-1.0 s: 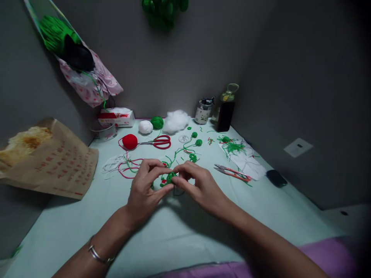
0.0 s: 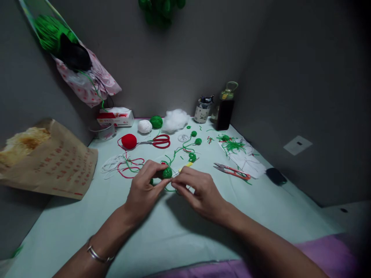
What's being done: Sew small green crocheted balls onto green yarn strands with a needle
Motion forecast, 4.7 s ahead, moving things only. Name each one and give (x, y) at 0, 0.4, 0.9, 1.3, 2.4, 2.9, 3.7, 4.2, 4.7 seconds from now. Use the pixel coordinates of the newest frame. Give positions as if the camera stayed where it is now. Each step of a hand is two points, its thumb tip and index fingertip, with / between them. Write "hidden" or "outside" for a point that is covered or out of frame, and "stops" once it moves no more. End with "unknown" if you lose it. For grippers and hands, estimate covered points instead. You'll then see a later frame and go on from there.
green crocheted ball: (167, 173) (166, 170) (164, 163) (165, 164) (169, 171) (165, 171) (163, 167) (161, 165) (167, 169)
sewing needle with dark thread: (172, 180) (172, 178) (175, 164) (175, 172) (176, 175) (202, 156) (181, 163) (176, 173) (185, 173)
left hand: (169, 178)/(169, 170) (171, 177)/(171, 164) (165, 167)/(163, 158) (167, 168)/(162, 161) (173, 176)/(169, 166) (168, 175)/(168, 167) (167, 172)/(167, 162) (164, 171)/(164, 161) (170, 175)/(171, 164)
right hand: (175, 182)/(172, 188) (175, 181)/(174, 185) (187, 175)/(175, 166) (184, 173)/(178, 174) (175, 175)/(176, 176) (209, 154)/(207, 157) (181, 160)/(180, 164) (168, 177)/(163, 189) (186, 168)/(180, 175)

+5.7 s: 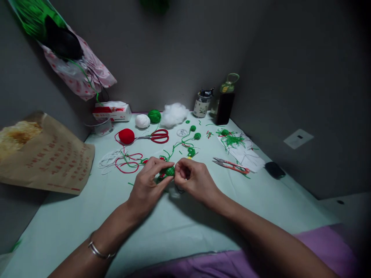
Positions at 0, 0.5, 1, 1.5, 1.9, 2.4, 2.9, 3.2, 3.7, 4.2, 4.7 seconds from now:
green crocheted ball: (170, 171) (166, 165) (163, 161) (167, 165) (166, 162) (165, 162) (166, 163) (167, 163) (168, 165) (170, 166) (173, 173)
sewing needle with dark thread: (174, 166) (176, 165) (170, 171) (171, 178) (199, 147) (178, 166) (175, 169) (175, 170) (173, 172) (174, 171) (176, 169)
left hand: (170, 175)/(176, 165) (170, 170)/(167, 158) (166, 167)/(164, 156) (169, 171)/(171, 160) (169, 168)/(169, 156) (168, 167)/(165, 157) (170, 170)/(167, 159) (170, 170)/(167, 159) (172, 171)/(167, 162) (173, 171)/(167, 163) (178, 178)/(176, 168)
right hand: (178, 175)/(179, 178) (183, 159)/(176, 158) (170, 167)/(162, 178) (171, 183)/(162, 194) (196, 149)/(188, 155) (181, 166)/(182, 171) (177, 171)/(176, 174) (177, 172)/(177, 176) (174, 172)/(177, 177) (174, 171)/(179, 175) (178, 169)/(177, 172)

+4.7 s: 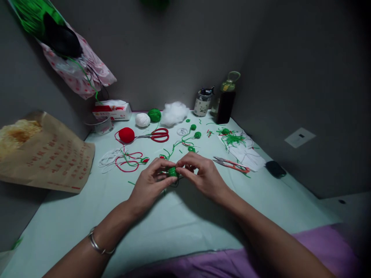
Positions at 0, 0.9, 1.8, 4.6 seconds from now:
green crocheted ball: (173, 171) (171, 170) (171, 166) (164, 162)
sewing needle with dark thread: (176, 168) (255, 110) (183, 165) hidden
left hand: (177, 177)/(176, 167) (173, 176)/(175, 165) (171, 170)/(174, 160) (168, 164)/(169, 156)
right hand: (178, 168)/(177, 170) (273, 105)/(275, 105) (193, 163)/(188, 171) unknown

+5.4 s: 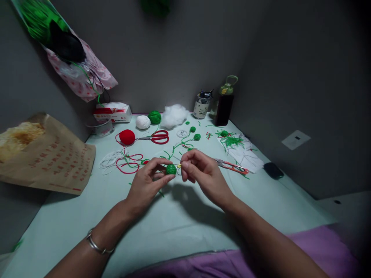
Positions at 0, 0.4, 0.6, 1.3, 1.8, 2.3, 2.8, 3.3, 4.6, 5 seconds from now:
green crocheted ball: (171, 170) (163, 160) (163, 160) (163, 161) (163, 161) (165, 163) (167, 165) (168, 168) (168, 170) (169, 172)
sewing needle with dark thread: (180, 162) (169, 175) (171, 172) (169, 173) (168, 171) (169, 171) (171, 171) (173, 169) (187, 155) (176, 170)
left hand: (174, 174)/(171, 164) (166, 164)/(162, 155) (165, 164)/(160, 156) (167, 165)/(159, 160) (167, 165)/(161, 156) (168, 165)/(165, 159) (169, 168)/(166, 162) (169, 173)/(172, 166) (172, 174)/(172, 167) (173, 175)/(173, 169)
right hand: (182, 163)/(183, 166) (171, 177)/(171, 180) (173, 174)/(172, 177) (170, 174)/(172, 177) (170, 175)/(169, 174) (171, 173)/(169, 174) (173, 171)/(172, 173) (173, 170)/(174, 171) (190, 155)/(188, 156) (178, 170)/(178, 175)

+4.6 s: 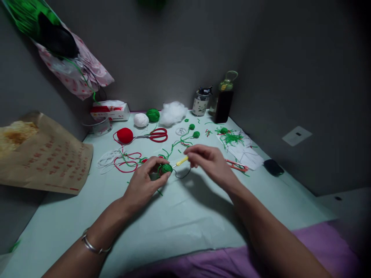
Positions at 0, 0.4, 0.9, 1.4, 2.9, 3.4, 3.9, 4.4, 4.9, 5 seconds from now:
sewing needle with dark thread: (185, 153) (174, 168) (175, 163) (178, 163) (173, 167) (172, 169) (172, 170) (172, 169) (286, 95) (314, 89)
left hand: (170, 173)/(170, 166) (171, 174)/(171, 167) (171, 169)/(170, 159) (172, 172)/(171, 161) (167, 165)/(165, 156) (169, 166)/(166, 159) (171, 170)/(166, 162) (171, 172)/(173, 164) (173, 176)/(173, 166) (173, 177)/(173, 167)
right hand: (188, 153)/(186, 154) (177, 169)/(176, 174) (176, 164)/(174, 168) (179, 163)/(179, 167) (178, 169)/(175, 172) (175, 169)/(173, 174) (172, 169)/(175, 174) (172, 171)/(173, 174) (275, 103)/(277, 111) (297, 97)/(300, 103)

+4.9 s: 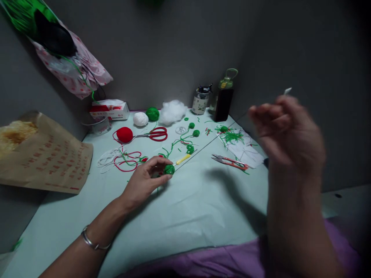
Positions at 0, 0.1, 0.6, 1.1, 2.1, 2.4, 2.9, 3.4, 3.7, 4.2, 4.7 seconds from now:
green crocheted ball: (169, 170) (171, 170) (166, 164) (167, 164) (172, 171) (173, 173) (174, 174) (170, 166) (170, 167) (160, 160) (167, 161)
sewing needle with dark thread: (287, 92) (315, 85) (175, 160) (175, 164) (178, 168) (180, 171) (179, 172) (171, 168) (162, 208) (171, 181) (177, 162)
left hand: (173, 175)/(173, 165) (173, 175)/(173, 165) (170, 168)/(171, 158) (170, 168)/(170, 158) (172, 168)/(176, 165) (173, 169)/(178, 167) (174, 168)/(179, 168) (171, 166)/(171, 164) (171, 165)/(167, 163) (159, 157)/(160, 154) (165, 163)/(171, 153)
right hand: (276, 100)/(277, 108) (297, 94)/(300, 100) (185, 162)/(179, 161) (183, 165)/(180, 168) (182, 169)/(177, 171) (182, 169)/(180, 172) (179, 171)/(181, 174) (177, 173)/(173, 173) (168, 198)/(164, 200) outside/(260, 256) (187, 161)/(184, 165)

